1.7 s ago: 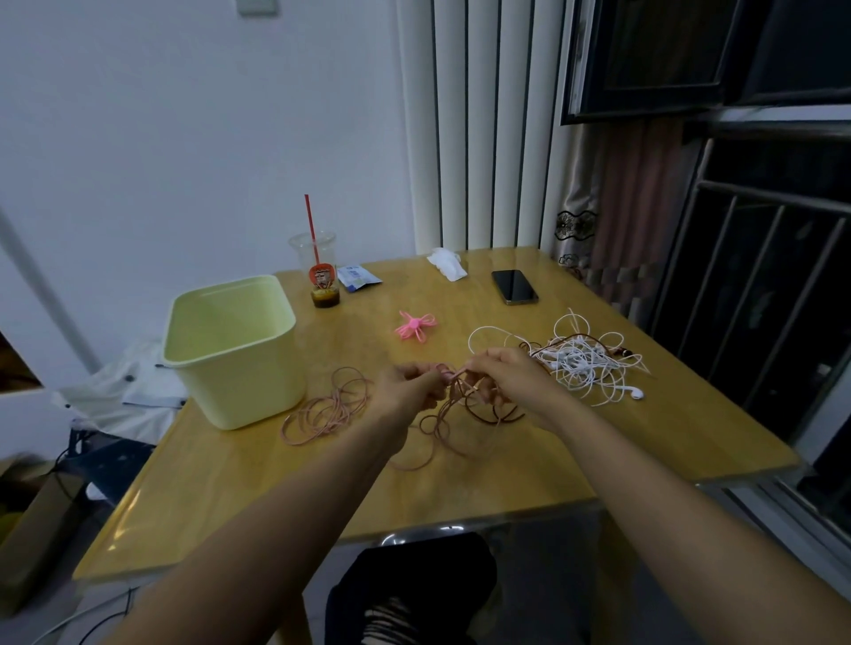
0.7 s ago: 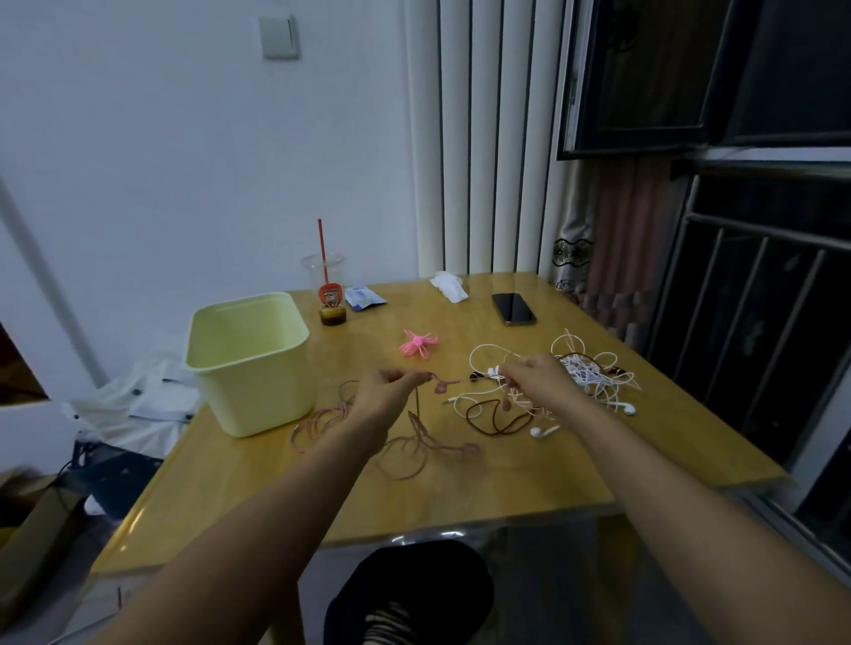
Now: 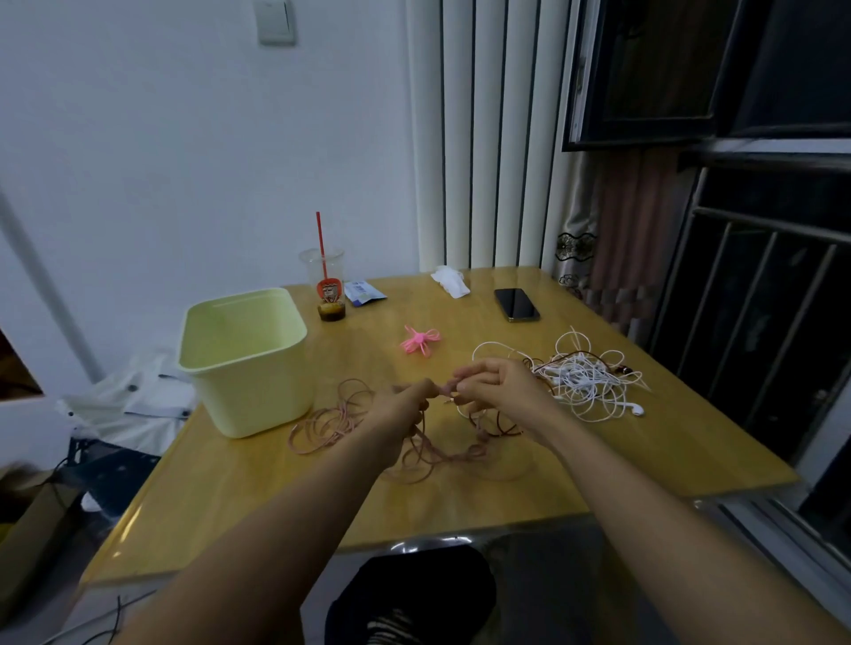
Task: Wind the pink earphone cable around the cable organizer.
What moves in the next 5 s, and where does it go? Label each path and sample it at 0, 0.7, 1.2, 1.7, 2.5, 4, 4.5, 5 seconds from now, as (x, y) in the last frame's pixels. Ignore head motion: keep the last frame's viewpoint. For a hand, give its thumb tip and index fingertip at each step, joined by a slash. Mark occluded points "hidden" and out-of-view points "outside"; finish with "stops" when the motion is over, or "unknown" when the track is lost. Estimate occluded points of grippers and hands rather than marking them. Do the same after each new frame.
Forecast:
pink earphone cable: (418, 434) (418, 427) (404, 435) (404, 431) (399, 449) (391, 440) (368, 412) (406, 433)
left hand: (438, 387)/(438, 397) (425, 379)/(455, 371) (418, 369)/(427, 374) (393, 387)/(392, 410) (412, 367)/(420, 383) (389, 377)/(383, 381) (449, 389)/(453, 398) (406, 391)/(415, 345)
right hand: (456, 386)/(454, 376) (439, 386)/(434, 374) (461, 374)/(469, 382) (457, 377)/(458, 398) (441, 399)/(440, 384) (474, 384)/(468, 403) (448, 385)/(459, 403) (449, 389)/(453, 411)

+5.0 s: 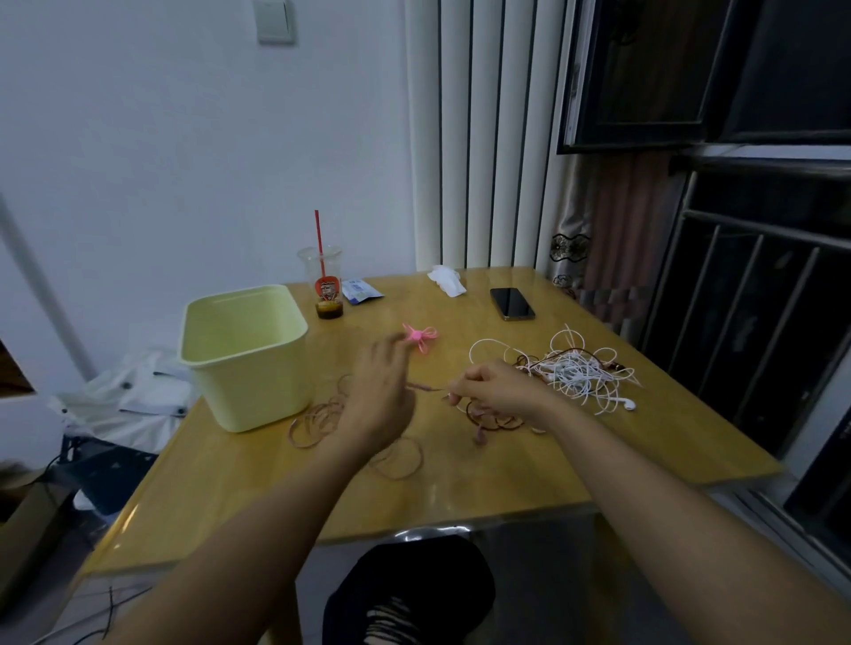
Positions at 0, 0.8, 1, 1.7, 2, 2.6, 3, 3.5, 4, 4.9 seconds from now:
pink earphone cable: (406, 426) (378, 437) (386, 430) (359, 407) (365, 405) (392, 436) (360, 412) (401, 438) (409, 438) (404, 427)
left hand: (406, 385)/(415, 340) (383, 370)/(377, 362) (437, 350)/(440, 355) (468, 374)/(471, 396) (454, 349)/(456, 370) (441, 359)/(442, 380) (429, 324)/(449, 337) (454, 354)/(449, 388) (451, 346)/(451, 362) (416, 351)/(420, 369)
right hand: (448, 383)/(452, 404) (490, 371)/(479, 385) (487, 348)/(480, 351) (500, 341)/(516, 371) (464, 357)/(457, 379) (469, 369)/(468, 389) (451, 381)/(444, 407) (475, 350)/(479, 369) (460, 400)/(458, 415) (484, 356)/(478, 326)

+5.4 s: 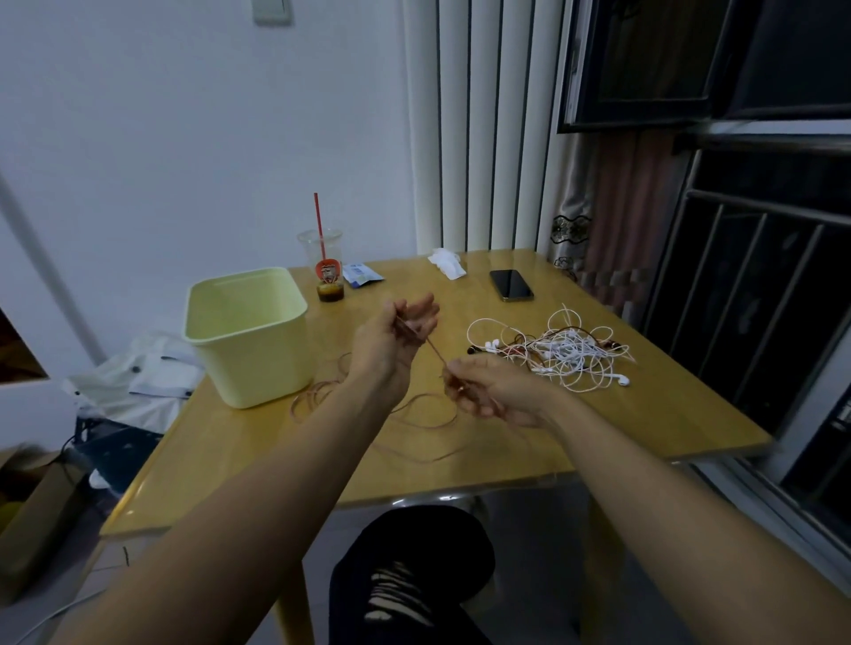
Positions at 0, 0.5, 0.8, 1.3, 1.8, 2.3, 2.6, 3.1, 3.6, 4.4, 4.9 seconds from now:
pink earphone cable: (412, 399) (412, 394) (416, 395) (424, 399) (445, 411) (411, 409) (420, 418) (434, 411) (452, 425) (411, 346) (430, 343)
left hand: (395, 302)/(413, 303) (404, 346)/(392, 366) (421, 352)/(411, 379) (417, 335)/(434, 342) (466, 387)/(453, 420) (362, 385)/(366, 398) (418, 394)/(423, 409) (414, 363)/(436, 376) (452, 406)/(437, 419) (373, 302)/(382, 327) (427, 299)/(429, 318)
right hand: (445, 366)/(447, 383) (507, 355)/(513, 388) (521, 372)/(518, 344) (455, 388)/(448, 410) (490, 377)/(466, 392) (571, 383)/(549, 388) (530, 371)/(538, 329) (452, 406)/(452, 432) (501, 413)/(474, 414) (484, 360)/(479, 376) (438, 309)/(427, 288)

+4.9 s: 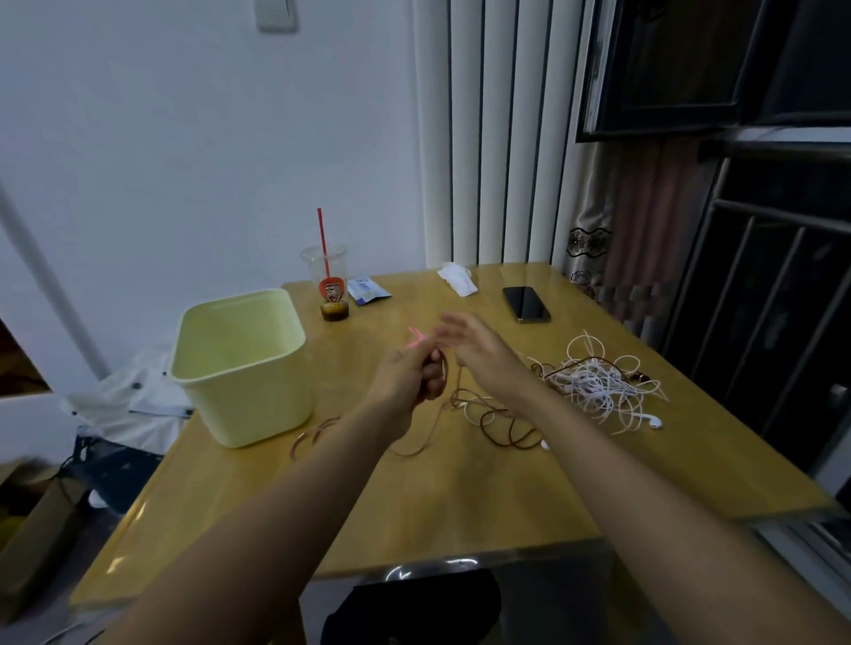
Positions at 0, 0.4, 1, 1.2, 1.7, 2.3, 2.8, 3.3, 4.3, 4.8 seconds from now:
pink earphone cable: (439, 386) (413, 362) (380, 418) (380, 427) (402, 422) (410, 435) (408, 419) (430, 437) (447, 452) (452, 440)
left hand: (435, 335)/(438, 359) (386, 321)/(407, 324) (380, 373)/(361, 402) (340, 351)/(343, 375) (388, 349)/(389, 373) (398, 359)/(399, 377) (354, 333)/(356, 352) (351, 374)/(361, 376) (411, 361)/(414, 376) (400, 375)/(402, 395)
right hand: (448, 345)/(435, 320) (435, 374)/(425, 391) (466, 382)/(456, 391) (497, 359)/(491, 374) (399, 357)/(388, 340) (421, 391)/(416, 411) (432, 382)/(432, 408) (510, 378)/(521, 377) (423, 399)/(428, 425) (489, 347)/(499, 355)

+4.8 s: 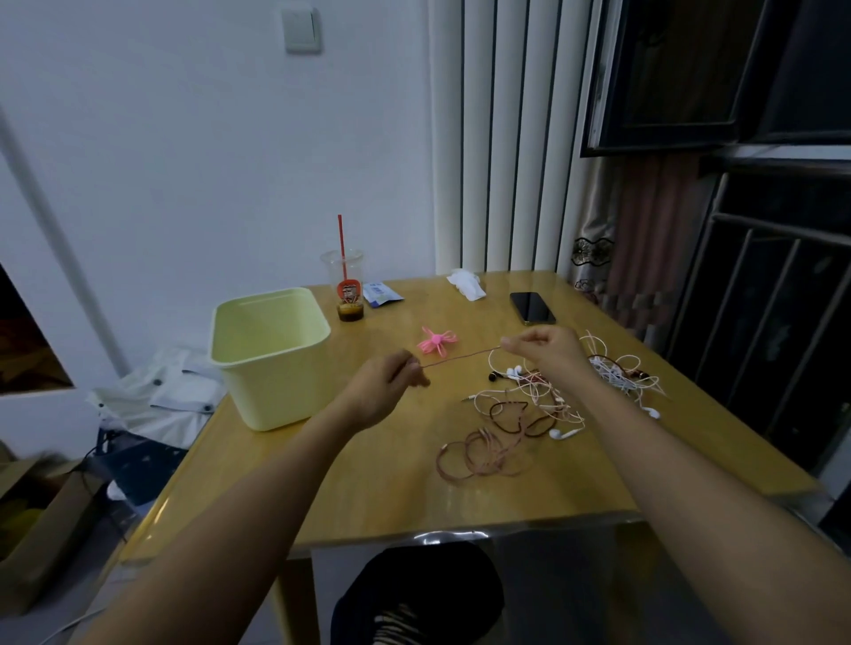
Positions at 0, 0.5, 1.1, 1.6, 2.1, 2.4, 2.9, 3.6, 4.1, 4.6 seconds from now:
pink earphone cable: (465, 423) (454, 400) (449, 370) (456, 392) (472, 398) (448, 379) (456, 386) (443, 365) (414, 362) (453, 384)
left hand: (419, 362)/(420, 382) (412, 315)/(429, 319) (429, 326)/(424, 352) (419, 377)/(408, 392) (454, 362)/(451, 391) (440, 351)/(436, 371) (439, 350)/(437, 365) (392, 347)/(395, 374) (407, 333)/(405, 345) (455, 361)/(451, 379)
right hand: (500, 338)/(509, 347) (446, 369)/(451, 394) (456, 373)/(457, 390) (499, 364)/(500, 376) (470, 359)/(457, 331) (461, 355)/(458, 369) (455, 368)/(455, 401) (528, 381)/(532, 399) (449, 364)/(445, 390) (463, 363)/(466, 385)

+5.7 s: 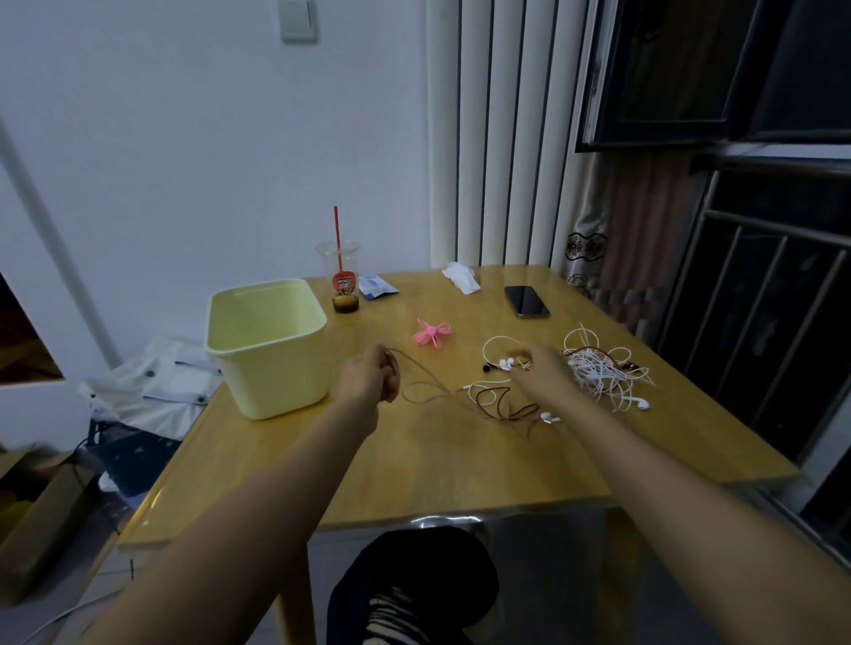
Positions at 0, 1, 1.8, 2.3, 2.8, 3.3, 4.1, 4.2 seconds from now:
pink earphone cable: (402, 375) (449, 369) (421, 377) (420, 347) (449, 388) (426, 385) (431, 368) (438, 382)
left hand: (384, 355)/(390, 365) (450, 363)/(440, 386) (414, 356)/(421, 368) (396, 316)/(418, 320) (446, 374)/(442, 388) (431, 364)/(424, 387) (430, 319)/(439, 334) (444, 345)/(440, 358)
right hand: (512, 368)/(504, 364) (476, 345)/(480, 366) (488, 331)/(481, 306) (462, 350)/(452, 373) (470, 377)/(476, 393) (516, 345)/(517, 344) (435, 385)/(431, 407) (448, 368)/(450, 387)

